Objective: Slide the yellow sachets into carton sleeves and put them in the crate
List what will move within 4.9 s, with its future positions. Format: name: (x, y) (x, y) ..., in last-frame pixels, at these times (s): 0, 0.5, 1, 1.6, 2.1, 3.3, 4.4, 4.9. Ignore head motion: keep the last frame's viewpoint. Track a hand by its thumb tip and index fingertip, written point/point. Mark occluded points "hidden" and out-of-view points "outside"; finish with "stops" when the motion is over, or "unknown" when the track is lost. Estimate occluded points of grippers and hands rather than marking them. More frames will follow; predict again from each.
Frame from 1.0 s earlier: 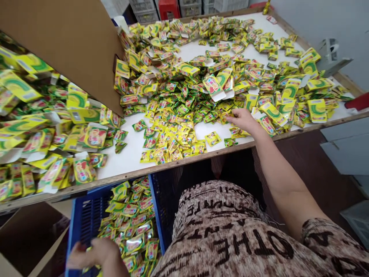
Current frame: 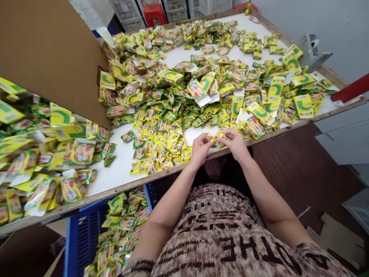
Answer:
yellow carton sleeve: hidden hidden hidden (204, 146) (202, 149) (204, 148) (204, 149) (148, 187)
bunch of yellow and green sachets: (218, 139) (235, 138) (235, 127) (206, 134) (197, 140) hidden hidden hidden
left hand: (216, 141)/(210, 143) (227, 141)/(222, 141) unknown
right hand: (218, 138)/(224, 135) (232, 140)/(239, 134) (234, 127)/(237, 127) (206, 134)/(203, 134) (199, 140)/(200, 141) (209, 141)/(209, 140) (206, 142)/(204, 141) (168, 143)/(168, 144)

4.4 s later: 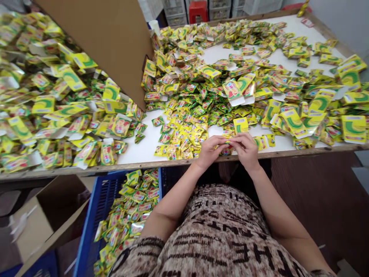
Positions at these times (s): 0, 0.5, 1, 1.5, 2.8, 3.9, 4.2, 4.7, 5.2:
yellow carton sleeve: (227, 148) (168, 171) hidden hidden hidden hidden hidden hidden hidden
yellow carton sleeve: (241, 125) (241, 125) (241, 125) (241, 125) (235, 139) (224, 148) stops
bunch of yellow and green sachets: hidden hidden (167, 130) (174, 141) (274, 130) (228, 140) (222, 139) hidden hidden
left hand: (228, 146)/(228, 144) (160, 164)/(164, 161) (141, 164)/(140, 161) (169, 142)/(167, 141) (241, 141)/(238, 133) (231, 146)/(230, 143) (228, 147)/(227, 142) (227, 147)/(227, 144) (223, 138)/(223, 135)
right hand: (231, 142)/(228, 141) (193, 135)/(193, 137) (165, 137)/(166, 131) (172, 145)/(177, 138) (266, 134)/(269, 129) (237, 143)/(230, 142) (225, 140)/(225, 141) (226, 147)/(227, 141) (226, 138)/(225, 134)

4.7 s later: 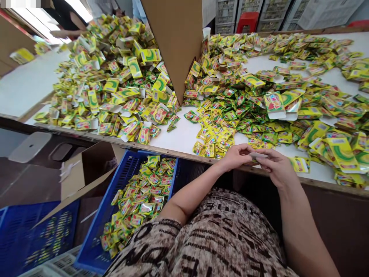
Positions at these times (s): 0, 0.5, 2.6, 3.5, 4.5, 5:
yellow carton sleeve: (299, 165) (299, 165) (299, 165) (278, 160) (267, 156) (268, 159)
bunch of yellow and green sachets: hidden hidden (266, 142) (322, 159) hidden hidden
left hand: (259, 158)/(258, 155) (256, 148)/(256, 145) (170, 162)/(168, 152) (269, 166)/(277, 159) (269, 158)/(267, 151) (265, 152)/(265, 146)
right hand: (257, 158)/(258, 152) (259, 149)/(258, 145) (263, 148)/(265, 139) (323, 156)/(325, 154) (268, 153)/(264, 154) (273, 152)/(269, 148)

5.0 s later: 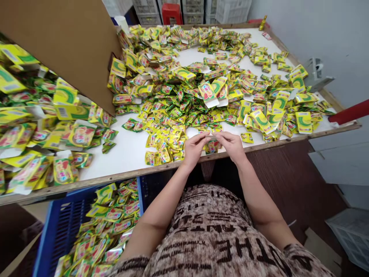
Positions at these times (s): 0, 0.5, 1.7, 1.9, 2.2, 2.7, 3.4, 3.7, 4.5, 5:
yellow carton sleeve: hidden hidden hidden (252, 124) (252, 124) (270, 109) (209, 143) (208, 145) (208, 148) (212, 146)
bunch of yellow and green sachets: hidden hidden (216, 139) (213, 143) (216, 143) (217, 139) (219, 133) (212, 136) (207, 140) (210, 138)
left hand: (211, 139)/(210, 133) (216, 142)/(215, 139) unknown
right hand: (217, 136)/(214, 134) (217, 140)/(215, 138) (214, 145)/(220, 139) (213, 145)/(214, 140) (212, 146)/(214, 140) (216, 143)/(216, 137) (216, 137)/(212, 134) (214, 140)/(209, 137) (210, 140)/(208, 141) (212, 138)/(209, 139)

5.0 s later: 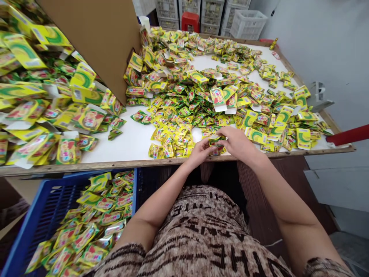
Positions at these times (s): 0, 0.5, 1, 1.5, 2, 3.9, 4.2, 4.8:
yellow carton sleeve: (215, 148) (217, 148) (208, 146) (206, 146) (207, 148) hidden hidden hidden
bunch of yellow and green sachets: hidden hidden hidden hidden hidden (218, 138) (225, 140) (280, 154)
left hand: (219, 148)/(218, 141) (215, 143)/(220, 140) (212, 139)/(209, 134) (208, 139)/(207, 136) (207, 144)/(208, 139) (121, 170)/(119, 163) (222, 144)/(219, 137) (257, 143)/(266, 137)
right hand: (217, 140)/(214, 140) (225, 143)/(224, 142) (215, 142)/(212, 139) (209, 139)/(209, 138) (210, 144)/(211, 139) (215, 139)/(222, 137) (224, 140)/(229, 138) (280, 152)/(279, 151)

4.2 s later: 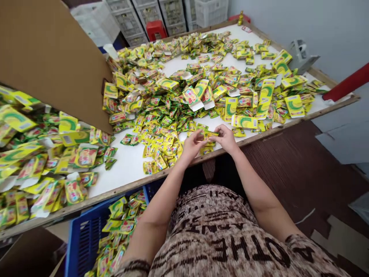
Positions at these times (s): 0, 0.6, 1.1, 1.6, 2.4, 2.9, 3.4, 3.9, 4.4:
yellow carton sleeve: (244, 122) (253, 123) (202, 136) (187, 140) (196, 150) (195, 151) (197, 148) stops
bunch of yellow and green sachets: (210, 135) (271, 132) (213, 139) (204, 143) (196, 140) (191, 144) hidden hidden hidden
left hand: (207, 141)/(204, 135) (247, 127)/(254, 119) (203, 144)/(211, 135) (190, 136)/(181, 131) (199, 148)/(199, 144) (198, 150)/(200, 145) (193, 147)/(198, 142) (195, 152)/(197, 140) (192, 143)/(192, 138)
right hand: (209, 137)/(215, 133) (270, 130)/(270, 129) (211, 145)/(210, 141) (201, 150)/(198, 145) (197, 141)/(194, 142) (196, 141)/(196, 142) (195, 144)/(194, 143) (198, 150)/(200, 143) (195, 141)/(196, 139)

